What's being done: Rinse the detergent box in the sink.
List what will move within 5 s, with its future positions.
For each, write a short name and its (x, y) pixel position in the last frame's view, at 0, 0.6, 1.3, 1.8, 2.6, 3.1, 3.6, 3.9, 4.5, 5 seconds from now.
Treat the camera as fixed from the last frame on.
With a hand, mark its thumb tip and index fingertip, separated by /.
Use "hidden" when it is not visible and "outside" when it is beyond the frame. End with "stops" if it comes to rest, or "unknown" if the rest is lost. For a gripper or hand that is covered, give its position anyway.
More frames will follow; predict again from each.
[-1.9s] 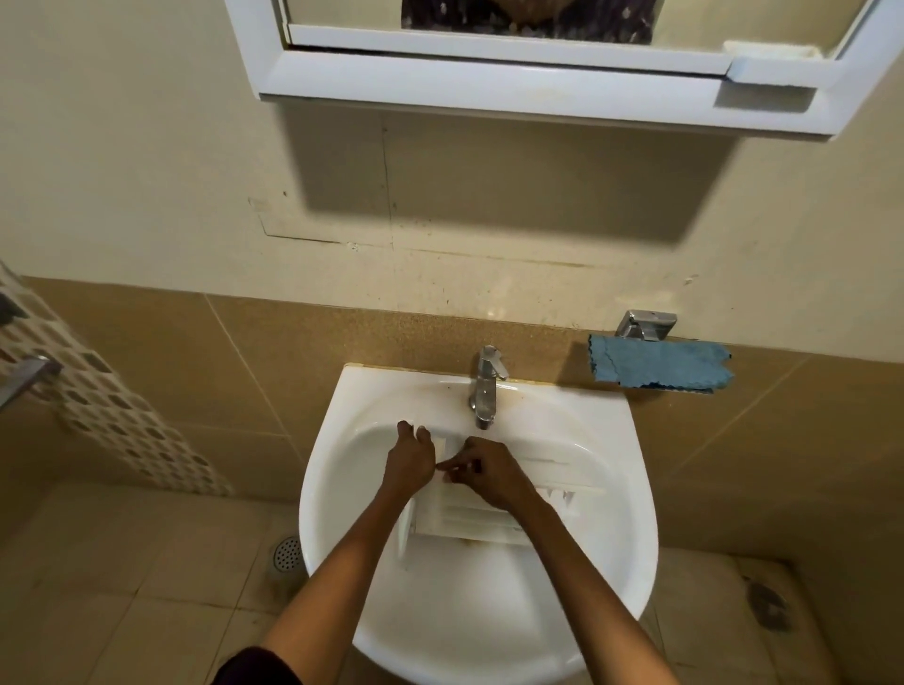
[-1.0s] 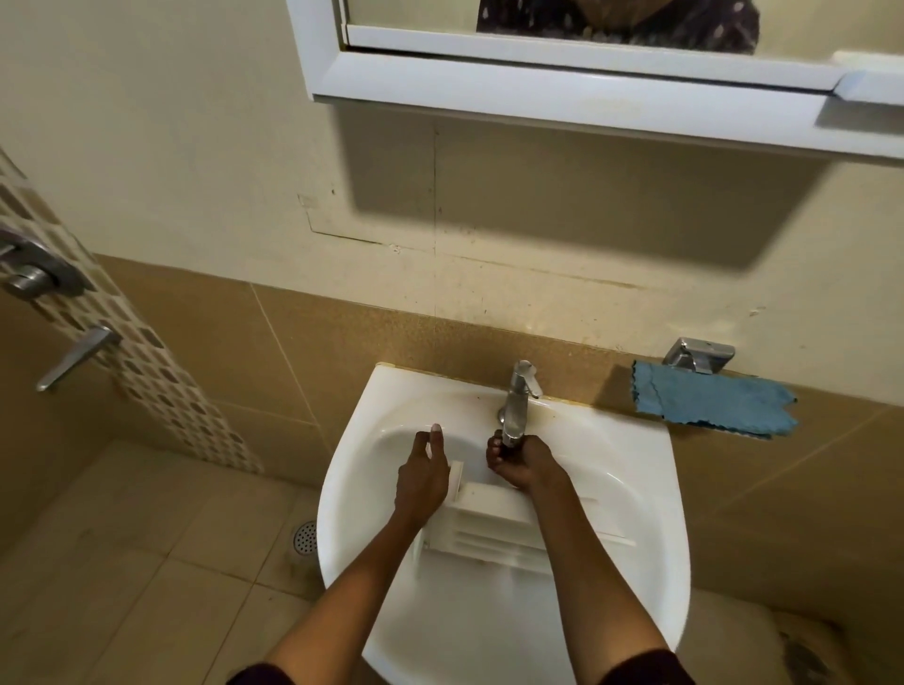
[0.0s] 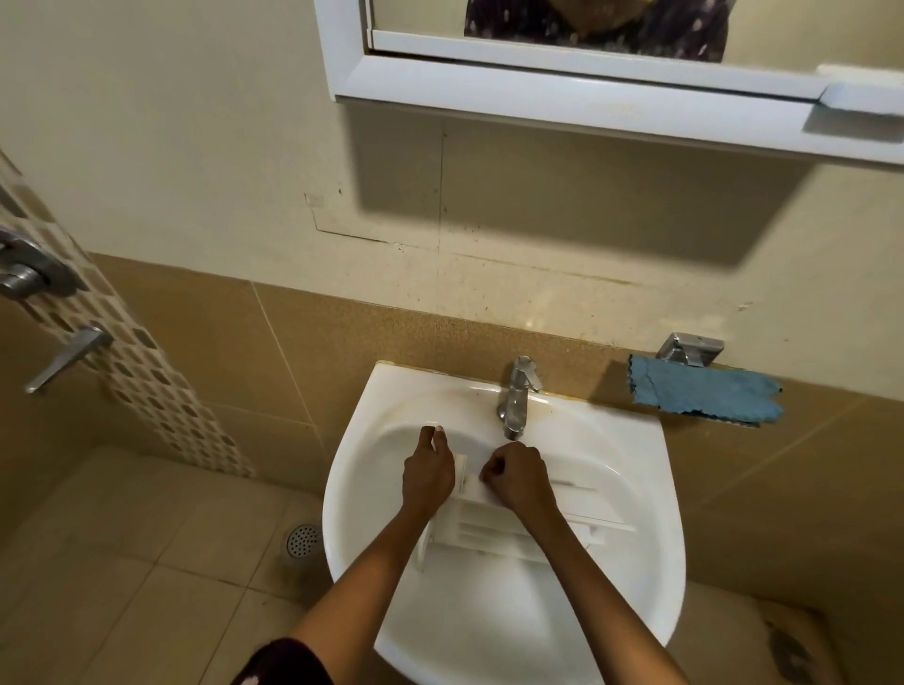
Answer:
right hand: (486, 470)/(485, 472) (484, 473)/(481, 474) (510, 448)/(499, 438) (530, 456)/(530, 442) (453, 486)/(466, 454) (457, 481)/(462, 463) (460, 465)/(461, 451) (471, 443)/(460, 447) (509, 449)/(504, 435) (535, 460)/(538, 448)

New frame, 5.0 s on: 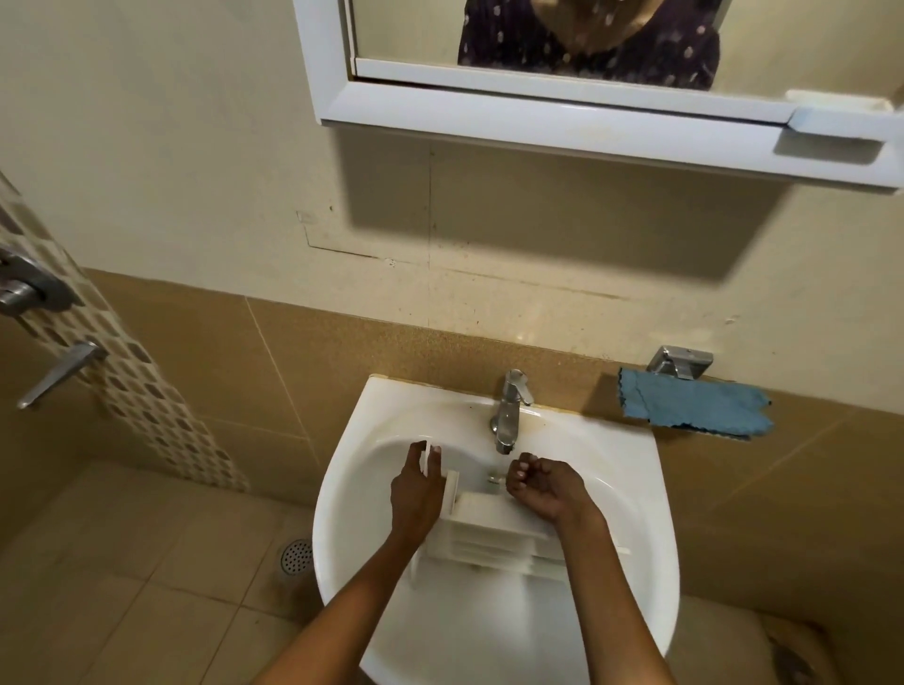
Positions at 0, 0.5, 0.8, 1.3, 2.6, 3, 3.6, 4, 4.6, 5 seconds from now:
white Whirlpool detergent drawer: (494, 528) (496, 519) (499, 519) (496, 524) (487, 553) (482, 548) (486, 551) (473, 539) (480, 542) (481, 542)
left hand: (433, 445)/(427, 436) (432, 455)/(429, 436) (432, 456)/(427, 436) (432, 459)/(430, 436) (442, 502)/(417, 507) (446, 502)/(419, 508) (452, 512)/(421, 506) (445, 508)/(412, 505) stops
right hand: (527, 475)/(531, 462) (520, 499)/(509, 495) (478, 495)/(472, 501) (499, 509)/(492, 515) (527, 473)/(510, 466) (497, 465)/(493, 447) (498, 527)/(488, 527) (476, 532)/(458, 520) (545, 538)/(529, 529) (515, 460)/(502, 454)

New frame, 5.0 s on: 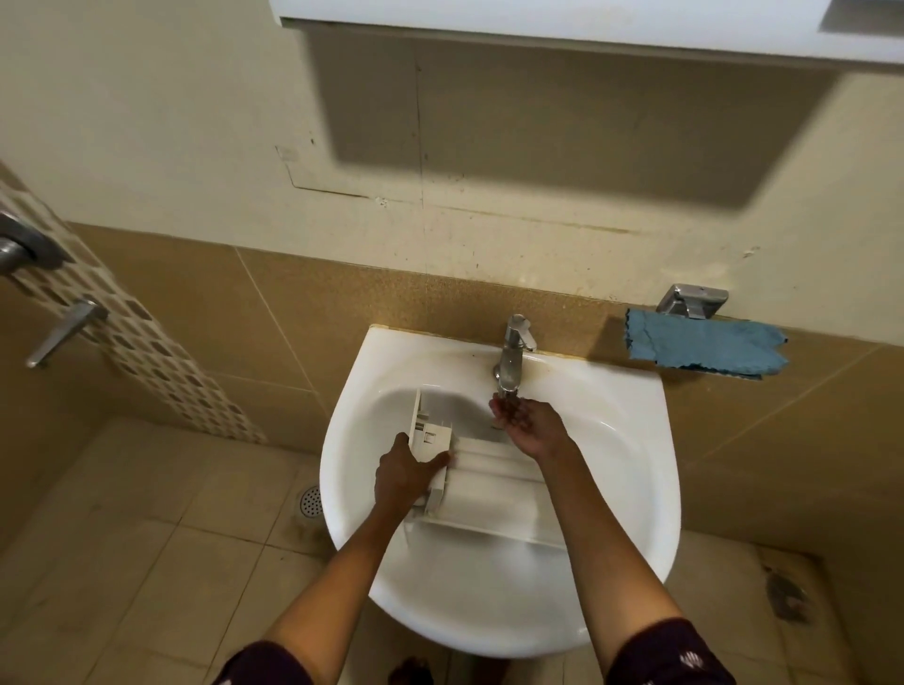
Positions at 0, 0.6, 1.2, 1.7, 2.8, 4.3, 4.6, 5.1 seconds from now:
left hand: (449, 452)/(416, 447) (447, 452)/(416, 450) (447, 452)/(416, 447) (450, 453)/(420, 449) (453, 462)/(421, 446) (404, 427)/(416, 434) stops
right hand: (517, 405)/(503, 400) (503, 441)/(504, 430) (535, 454)/(524, 451) (543, 453)/(531, 452) (477, 443)/(459, 417) (468, 421)/(466, 407) (434, 436)/(434, 418) (406, 455)/(417, 414)

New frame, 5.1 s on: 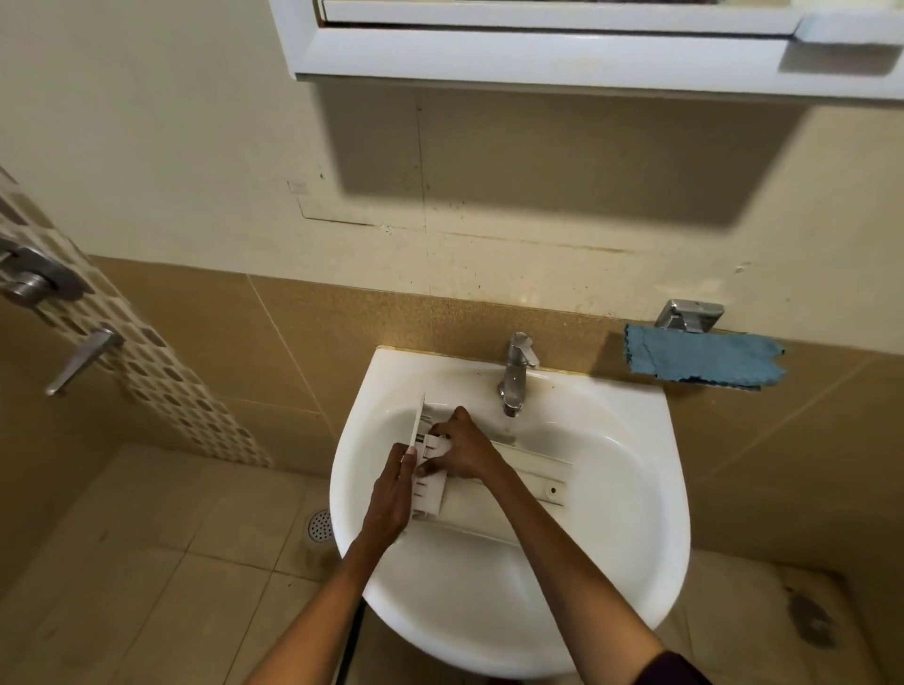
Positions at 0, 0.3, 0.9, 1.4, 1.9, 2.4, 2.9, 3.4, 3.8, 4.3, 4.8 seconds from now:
right hand: (414, 473)/(424, 432) (415, 482)/(424, 432) (419, 457)/(433, 429) (478, 426)/(463, 423) (502, 428)/(499, 416) (458, 467)/(455, 472) (517, 430)/(508, 419) (444, 436)/(425, 451) (487, 424)/(491, 416) (420, 484)/(433, 427) (420, 448)/(435, 430)

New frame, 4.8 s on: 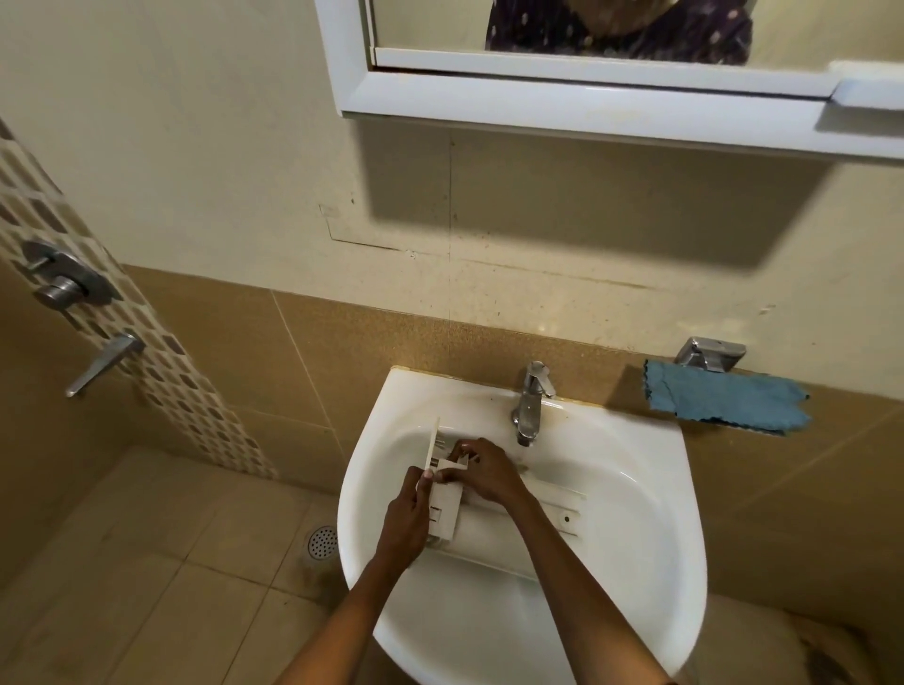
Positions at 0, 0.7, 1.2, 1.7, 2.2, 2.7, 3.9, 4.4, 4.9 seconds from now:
white Whirlpool detergent drawer: (490, 514) (494, 517) (487, 508) (489, 509) (492, 514) (492, 515) (490, 512) (493, 503) (495, 494)
left hand: (426, 471)/(436, 484) (455, 519)/(429, 479) (443, 422)/(433, 441) (425, 437)/(436, 431) (428, 436)/(441, 440) (426, 437)/(436, 430) (428, 440)/(438, 428) unknown
right hand: (431, 473)/(447, 455) (483, 474)/(483, 448) (537, 454)/(529, 443) (538, 452)/(541, 442) (487, 454)/(489, 444) (463, 463)/(472, 448) (502, 458)/(488, 452) unknown

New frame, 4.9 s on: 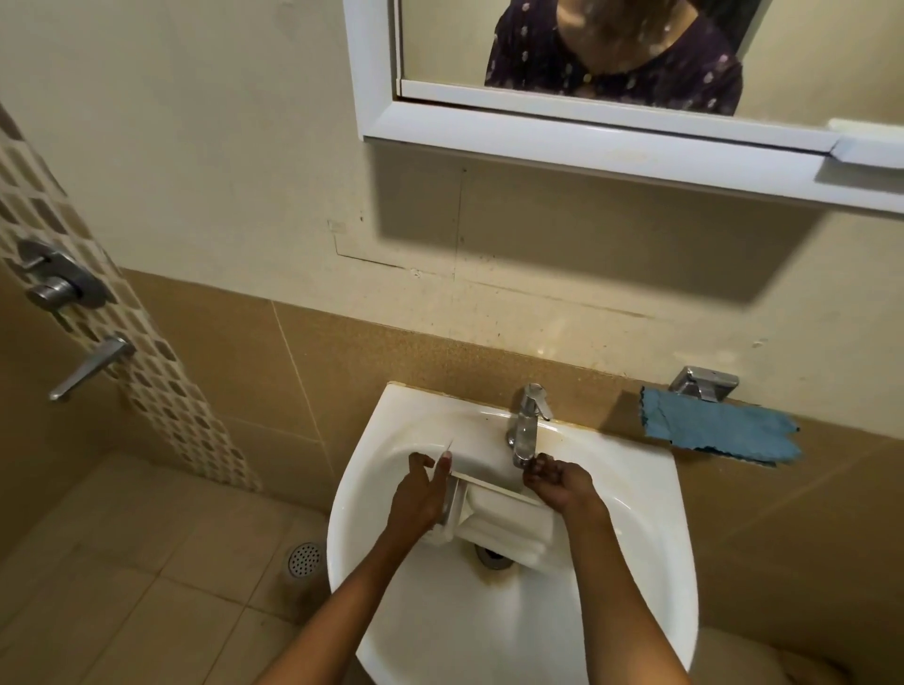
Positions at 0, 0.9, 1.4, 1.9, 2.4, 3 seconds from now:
white Whirlpool detergent drawer: (492, 517) (500, 517) (501, 517) (498, 523) (481, 504) (528, 520)
left hand: (445, 453)/(435, 461) (444, 446)/(447, 426) (445, 446)/(445, 425) (452, 446)/(454, 424) (503, 437)/(494, 407) (590, 487)/(577, 460)
right hand: (540, 480)/(549, 468) (598, 501)/(601, 496) (592, 540)/(566, 529) (543, 472)/(532, 464) (511, 477)/(511, 477) (573, 438)/(578, 434)

